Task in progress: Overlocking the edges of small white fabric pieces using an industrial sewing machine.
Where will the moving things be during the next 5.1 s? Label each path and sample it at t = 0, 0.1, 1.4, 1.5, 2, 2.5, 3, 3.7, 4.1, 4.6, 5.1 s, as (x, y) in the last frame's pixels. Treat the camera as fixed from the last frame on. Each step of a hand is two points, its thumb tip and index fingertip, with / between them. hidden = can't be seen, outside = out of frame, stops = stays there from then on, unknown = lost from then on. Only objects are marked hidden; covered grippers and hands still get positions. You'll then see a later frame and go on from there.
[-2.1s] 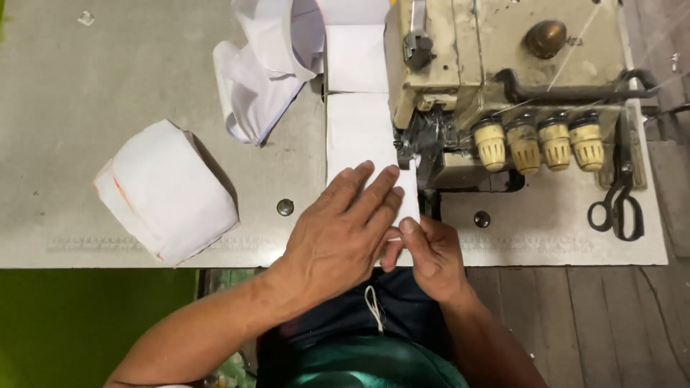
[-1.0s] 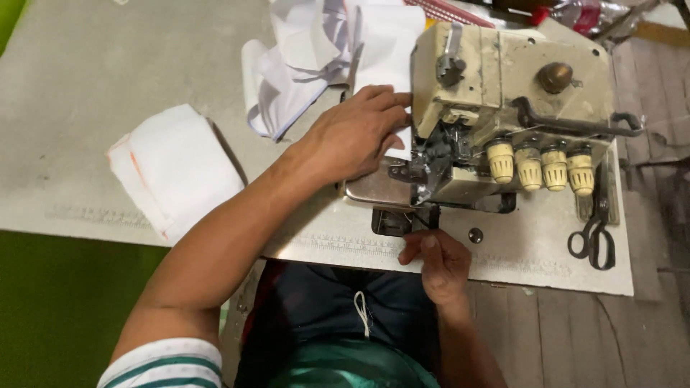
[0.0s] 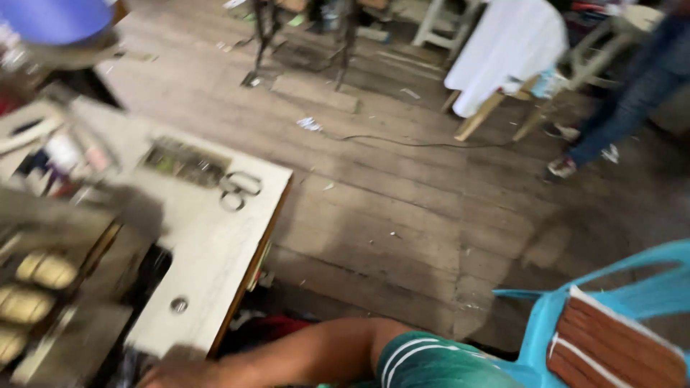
white fabric piece: hidden hidden outside outside (132, 369) (118, 379) (110, 374) (109, 368) (79, 351) (37, 355) outside
left hand: (183, 159)/(173, 133) outside outside outside outside outside/(89, 344) (93, 374)/(83, 331) (67, 370)/(61, 337) (57, 342)/(36, 318) (121, 368)/(82, 345) (67, 325)/(42, 305)
right hand: outside outside (181, 356)/(180, 353) (178, 356)/(175, 354) (165, 339)/(177, 338) (172, 348)/(173, 347) (170, 367)/(206, 376) (188, 361)/(221, 376) (150, 342)/(186, 359) (133, 345)/(172, 366) (154, 316)/(173, 338)

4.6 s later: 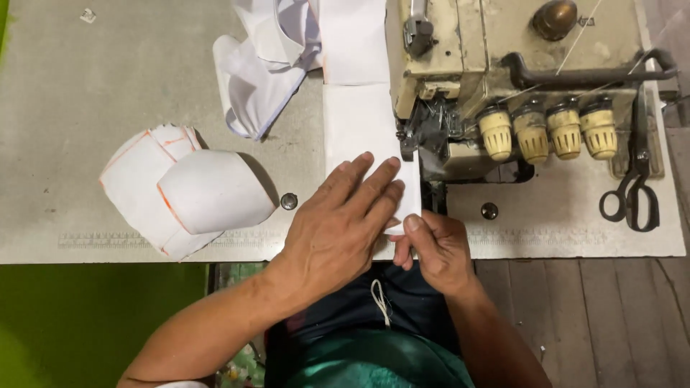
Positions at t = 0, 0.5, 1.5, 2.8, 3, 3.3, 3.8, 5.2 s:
white fabric piece: (369, 154) (364, 95) (363, 80) stops
white fabric piece with orange mark: (215, 191) (215, 191) (218, 209) (390, 226) (389, 226) (389, 225) (384, 212) (378, 107)
left hand: (390, 223)/(398, 185) (396, 155)/(399, 124) (235, 171)/(232, 147) (368, 214)/(402, 183) (368, 206)/(401, 179) (366, 200)/(401, 174) (397, 211)/(395, 163) (387, 136)/(400, 111)
right hand: (409, 218)/(398, 252) (420, 205)/(402, 226) (417, 217)/(400, 226) (404, 233)/(439, 176) (404, 251)/(412, 214) (407, 263)/(397, 292) (408, 259)/(399, 293) (418, 222)/(399, 238)

